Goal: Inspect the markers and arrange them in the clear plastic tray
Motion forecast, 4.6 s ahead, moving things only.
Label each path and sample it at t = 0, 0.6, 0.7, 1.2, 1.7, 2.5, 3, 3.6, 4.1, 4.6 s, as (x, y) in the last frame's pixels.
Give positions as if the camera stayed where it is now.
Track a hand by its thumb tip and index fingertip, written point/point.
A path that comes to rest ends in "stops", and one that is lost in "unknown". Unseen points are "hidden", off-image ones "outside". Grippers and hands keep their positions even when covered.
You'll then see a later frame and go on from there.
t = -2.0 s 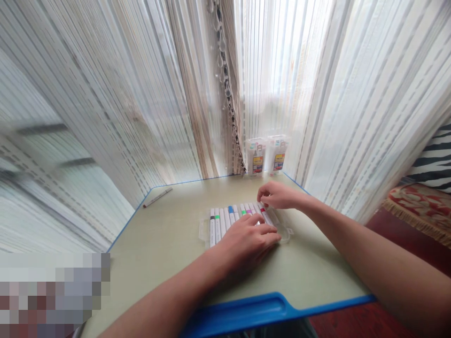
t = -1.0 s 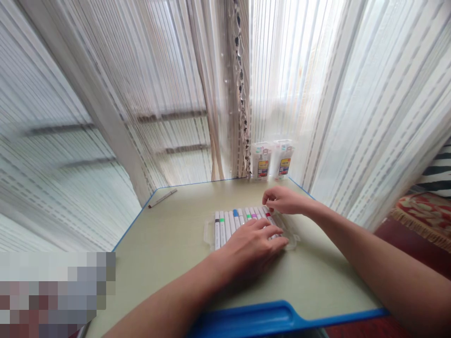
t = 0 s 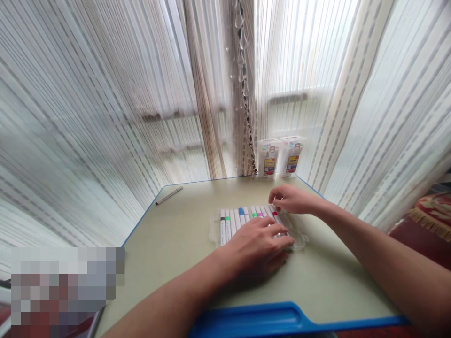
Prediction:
left hand: (289, 258)/(295, 247) (287, 252)/(295, 249) (288, 252)/(294, 248) (288, 251)/(295, 249) (287, 251)/(295, 248) (288, 251)/(294, 248) (288, 255)/(291, 244) (284, 250)/(286, 233) (284, 248)/(285, 233) (281, 240)/(278, 223)
right hand: (276, 204)/(270, 207) (276, 204)/(270, 208) (275, 204)/(270, 207) (276, 204)/(271, 209) (274, 204)/(272, 208) (274, 204)/(271, 208) (272, 203)/(273, 209) (274, 204)/(271, 208) (274, 204)/(271, 206) (276, 193)/(273, 197)

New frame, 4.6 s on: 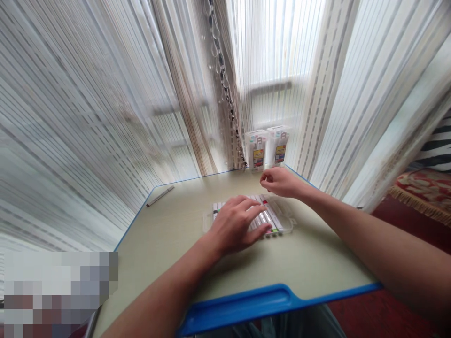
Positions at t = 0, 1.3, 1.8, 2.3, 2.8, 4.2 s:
white marker with dark tip: (161, 196) (161, 196) (161, 196) (161, 196) (161, 196) (177, 196)
left hand: (269, 227)/(266, 212) (205, 194)/(207, 199) (210, 196)/(211, 200) (209, 197)/(211, 201) (205, 196)/(208, 200) (174, 198)/(177, 196)

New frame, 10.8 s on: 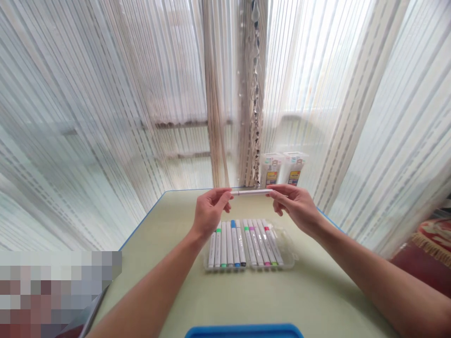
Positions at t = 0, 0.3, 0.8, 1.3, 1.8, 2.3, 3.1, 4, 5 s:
white marker with dark tip: (251, 192) (251, 191) (249, 192) (250, 193) (248, 194) (246, 199) (250, 211) (249, 206) (246, 198)
left hand: (232, 194)/(232, 191) (231, 194)/(232, 191) (229, 194)/(232, 190) (231, 193)/(232, 191) (233, 195)/(230, 192) (239, 202)/(236, 201) (252, 216)/(248, 214) (247, 210)/(246, 208) (235, 200)/(235, 198)
right hand: (271, 192)/(267, 189) (272, 191)/(267, 189) (272, 192)/(267, 189) (272, 193)/(266, 189) (268, 196)/(265, 191) (263, 201)/(262, 197) (255, 217)/(261, 212) (257, 210)/(257, 205) (266, 198)/(258, 195)

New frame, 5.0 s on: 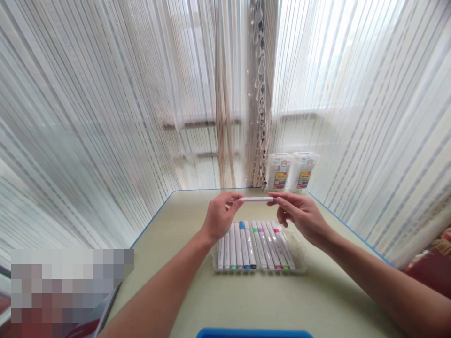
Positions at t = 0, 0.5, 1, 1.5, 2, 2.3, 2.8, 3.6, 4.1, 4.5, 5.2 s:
left hand: (244, 201)/(244, 199) (244, 202)/(244, 200) (246, 202)/(245, 201) (247, 203)/(247, 201) (238, 195)/(243, 195) (239, 195)/(241, 195) (247, 202)/(240, 201) (253, 207)/(246, 206) (245, 198)/(244, 200) (242, 196)/(243, 195) (250, 203)/(246, 208)
right hand: (277, 199)/(268, 196) (272, 203)/(268, 201) (272, 204)/(269, 202) (272, 204)/(269, 199) (275, 198)/(272, 197) (277, 197)/(271, 197) (277, 197)/(271, 197) (270, 210)/(267, 205) (278, 197)/(268, 197) (280, 193)/(274, 199) (271, 205)/(269, 207)

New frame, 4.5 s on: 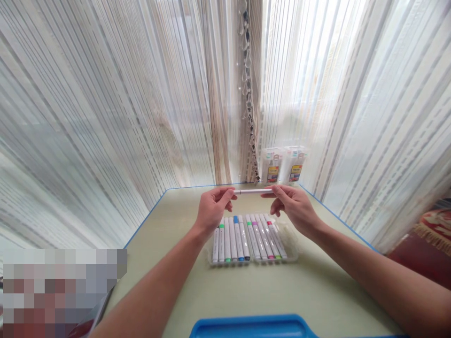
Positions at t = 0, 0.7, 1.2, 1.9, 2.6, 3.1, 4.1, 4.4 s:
white marker with dark tip: (253, 191) (251, 199) (253, 195) (251, 207) (252, 195) (251, 198) (253, 203) (249, 196)
left hand: (235, 191)/(236, 190) (243, 198)/(240, 203) (238, 192)/(241, 194) (252, 210)/(237, 213) (240, 194)/(242, 199) (244, 198)/(240, 200) (250, 202)/(251, 200) (234, 188)/(238, 191)
right hand: (272, 186)/(266, 193) (263, 199)/(262, 201) (269, 187)/(265, 196) (257, 211)/(264, 211) (269, 189)/(261, 192) (266, 193)/(264, 198) (258, 204)/(265, 209) (260, 200)/(257, 201)

